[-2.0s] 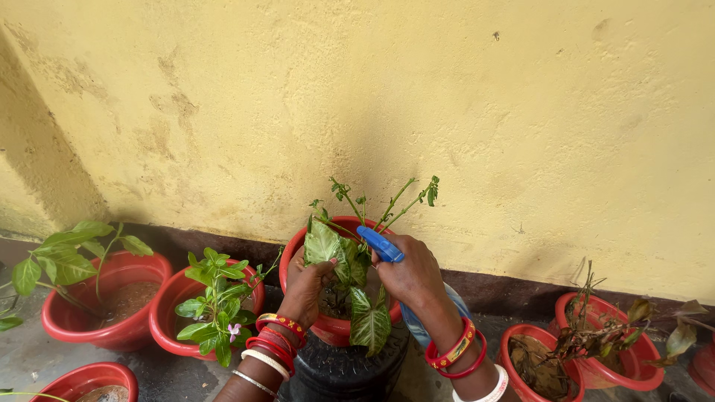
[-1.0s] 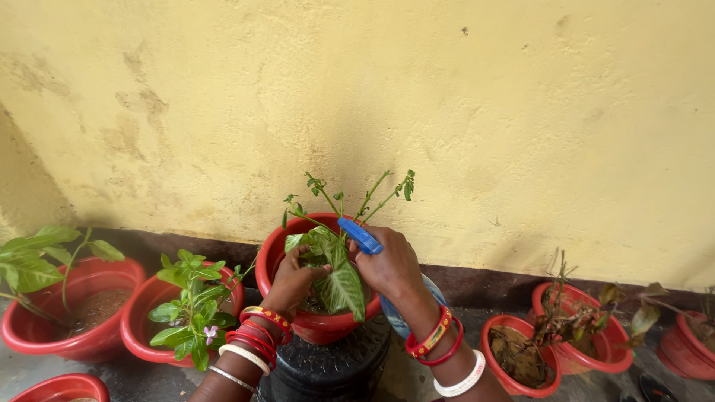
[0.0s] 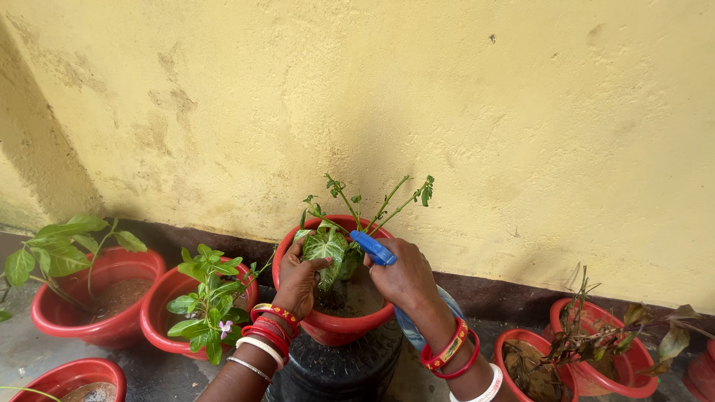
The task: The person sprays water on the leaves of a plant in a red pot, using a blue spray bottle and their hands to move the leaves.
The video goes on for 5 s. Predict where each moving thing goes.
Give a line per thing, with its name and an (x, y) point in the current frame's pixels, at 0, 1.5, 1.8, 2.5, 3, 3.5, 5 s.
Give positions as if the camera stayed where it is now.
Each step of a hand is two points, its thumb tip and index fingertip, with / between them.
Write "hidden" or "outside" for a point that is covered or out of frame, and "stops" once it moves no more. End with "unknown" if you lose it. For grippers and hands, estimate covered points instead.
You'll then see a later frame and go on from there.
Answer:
blue spray bottle: (411, 289) (415, 290) (410, 301) (401, 269) (403, 286) (402, 253) (436, 274)
left hand: (329, 258)/(317, 230) (326, 258)/(308, 230) (327, 265)/(311, 230) (326, 263)/(314, 231) (328, 265)/(316, 235) (328, 264)/(320, 230) (344, 286)/(351, 243)
right hand: (378, 262)/(370, 267) (379, 262)/(378, 269) (373, 274)/(367, 279) (349, 228)/(363, 247) (352, 253)/(357, 270) (350, 216)/(364, 235) (391, 242)/(396, 256)

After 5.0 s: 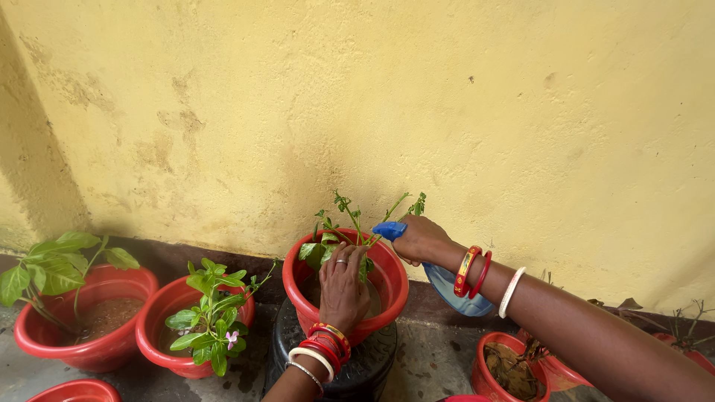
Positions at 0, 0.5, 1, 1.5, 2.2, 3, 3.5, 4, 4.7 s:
blue spray bottle: (438, 270) (441, 277) (438, 281) (424, 288) (424, 289) (424, 284) (427, 272) (423, 277) (427, 271)
left hand: (357, 285)/(364, 247) (359, 291)/(372, 262) (361, 277)/(353, 249) (330, 262)/(303, 241) (352, 268)/(314, 253) (345, 273)/(328, 242) (319, 244)/(335, 238) (342, 259)/(327, 235) (334, 252)/(329, 250)
right hand: (398, 244)/(403, 256) (397, 250)/(399, 260) (392, 251)/(403, 265) (381, 257)/(389, 272) (374, 257)/(388, 271) (378, 252)/(392, 265) (384, 239)/(393, 250) (379, 245)/(390, 257) (388, 248)/(391, 257)

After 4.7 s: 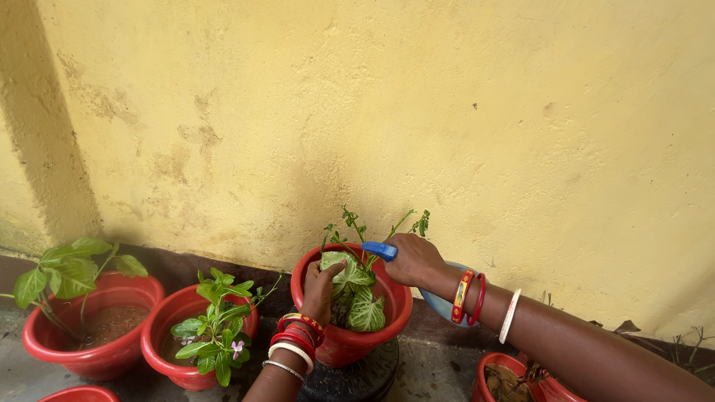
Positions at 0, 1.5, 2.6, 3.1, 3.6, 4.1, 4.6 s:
blue spray bottle: (430, 285) (418, 287) (407, 288) (408, 296) (420, 317) (418, 274) (410, 280)
left hand: (341, 263)/(335, 260) (349, 276)/(348, 266) (327, 267)/(333, 263) (329, 274)/(328, 271) stops
right hand: (393, 260)/(396, 269) (379, 260)/(384, 269) (368, 271)/(362, 275) (371, 274)/(364, 277) (390, 285)/(384, 284) (381, 258)/(373, 246) (379, 259)/(372, 257)

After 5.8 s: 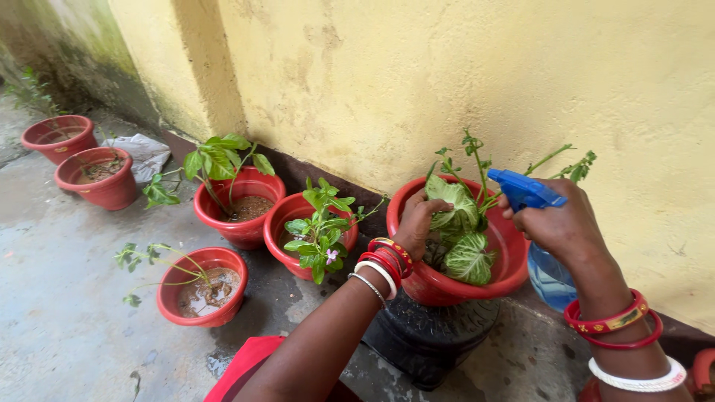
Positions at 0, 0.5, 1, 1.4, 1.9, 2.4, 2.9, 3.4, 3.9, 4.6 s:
blue spray bottle: (545, 246) (547, 249) (575, 255) (559, 250) (552, 252) (565, 250) (559, 252) (563, 253) (561, 250) (559, 256)
left hand: (447, 203)/(448, 196) (445, 205)/(449, 197) (450, 211)/(454, 194) (456, 200)/(454, 189) (459, 211)/(455, 195) (454, 204)/(452, 197) (441, 207)/(419, 187) (455, 217)/(423, 175) (448, 219)/(423, 176) (445, 209)/(437, 187)
right hand: (519, 216)/(503, 203) (518, 208)/(499, 194) (531, 218)/(523, 217) (528, 204)/(512, 200) (506, 218)/(499, 215) (518, 208)/(512, 208) (519, 209)/(506, 204) (520, 208)/(509, 210) (511, 214)/(505, 206) (511, 215)/(500, 213)

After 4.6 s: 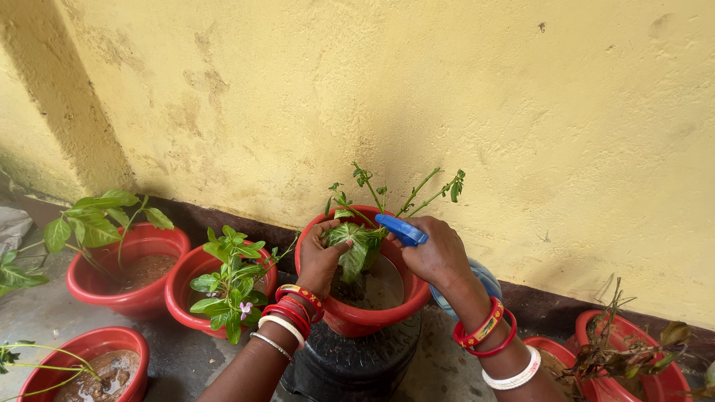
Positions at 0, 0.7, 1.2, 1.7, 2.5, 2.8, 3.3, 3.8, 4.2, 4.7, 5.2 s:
left hand: (349, 241)/(339, 221) (336, 239)/(344, 229) (350, 250)/(334, 237) (347, 248)/(349, 237) (347, 247)/(343, 236) (352, 242)/(348, 241) (343, 237)/(348, 244) (345, 236)/(353, 242) (347, 236)/(353, 242) (346, 239)/(356, 249) (351, 236)/(360, 244)

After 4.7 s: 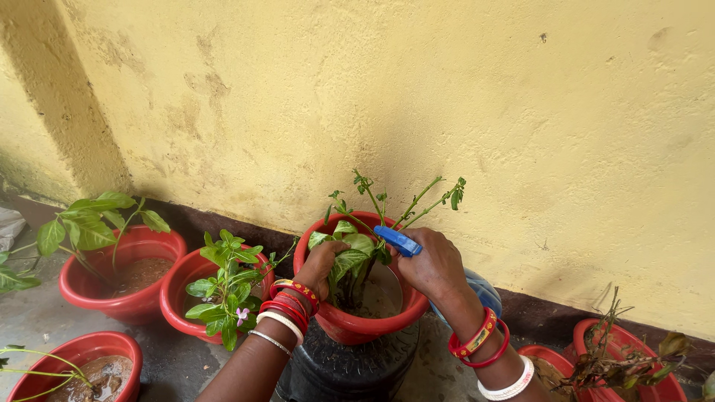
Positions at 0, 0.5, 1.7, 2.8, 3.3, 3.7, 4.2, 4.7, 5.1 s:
blue spray bottle: (445, 277) (443, 278) (446, 274) (456, 279) (458, 292) (459, 298) (455, 298) (452, 294) (444, 294)
left hand: (345, 244)/(354, 254) (350, 240)/(358, 249) (346, 243)/(346, 238) (378, 244)/(383, 247) (373, 244)/(378, 232) (366, 241)/(371, 235) (344, 213)/(352, 208) (364, 224)/(374, 227) (366, 223)/(373, 230)
right hand: (398, 248)/(393, 254) (398, 248)/(391, 254) (393, 245)/(396, 246) (405, 249)/(405, 244) (414, 260)/(412, 259) (423, 264)/(416, 260) (421, 258)/(407, 250) (414, 248)/(409, 247) (398, 253)/(400, 252)

